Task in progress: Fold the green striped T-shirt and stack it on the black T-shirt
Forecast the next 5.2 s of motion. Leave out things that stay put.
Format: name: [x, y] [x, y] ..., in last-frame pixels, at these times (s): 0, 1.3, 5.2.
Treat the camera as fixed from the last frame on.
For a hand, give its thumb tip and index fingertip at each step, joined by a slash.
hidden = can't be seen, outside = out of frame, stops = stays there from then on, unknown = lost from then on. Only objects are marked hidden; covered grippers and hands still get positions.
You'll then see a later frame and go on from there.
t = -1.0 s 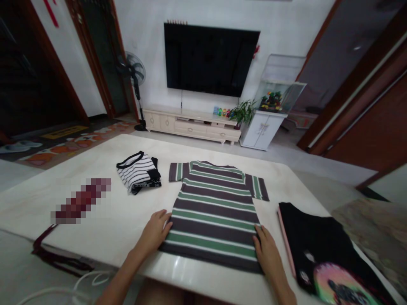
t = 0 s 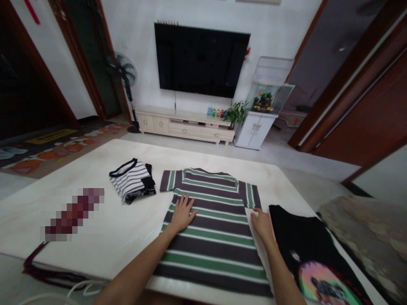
green striped T-shirt: hidden [209, 208] [219, 222]

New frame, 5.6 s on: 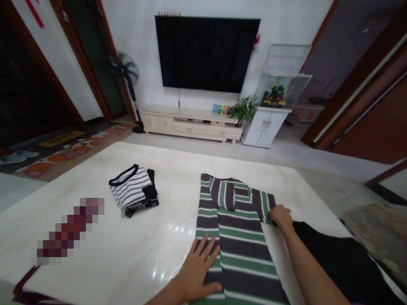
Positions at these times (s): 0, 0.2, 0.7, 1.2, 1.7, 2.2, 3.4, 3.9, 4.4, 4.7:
green striped T-shirt: [237, 241] [236, 241] [219, 237] [224, 238] [221, 237] [216, 231] [220, 240] [220, 240] [217, 262] [217, 236]
left hand: [222, 290]/[222, 246] [221, 291]/[222, 248] [216, 283]/[221, 254] [216, 282]/[221, 254] outside/[236, 282] [232, 299]/[236, 295] outside/[239, 299] outside outside [206, 210]/[206, 210]
right hand: [267, 204]/[272, 202] [267, 203]/[271, 203] [210, 187]/[213, 185] [258, 268]/[257, 261] outside/[230, 304] [208, 188]/[212, 185] [224, 219]/[227, 205] unknown

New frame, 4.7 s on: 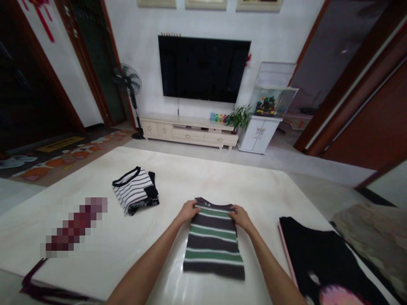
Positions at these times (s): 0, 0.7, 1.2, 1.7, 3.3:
green striped T-shirt: [214, 237] [224, 217] [220, 246] [224, 259] [334, 274]
left hand: [203, 207]/[203, 207] [205, 194]/[205, 189] [205, 256]/[212, 245] [207, 252]/[216, 249] [324, 293]/[303, 259]
right hand: [229, 209]/[229, 209] [245, 200]/[245, 197] [246, 239]/[242, 232] outside/[221, 304] [360, 273]/[364, 263]

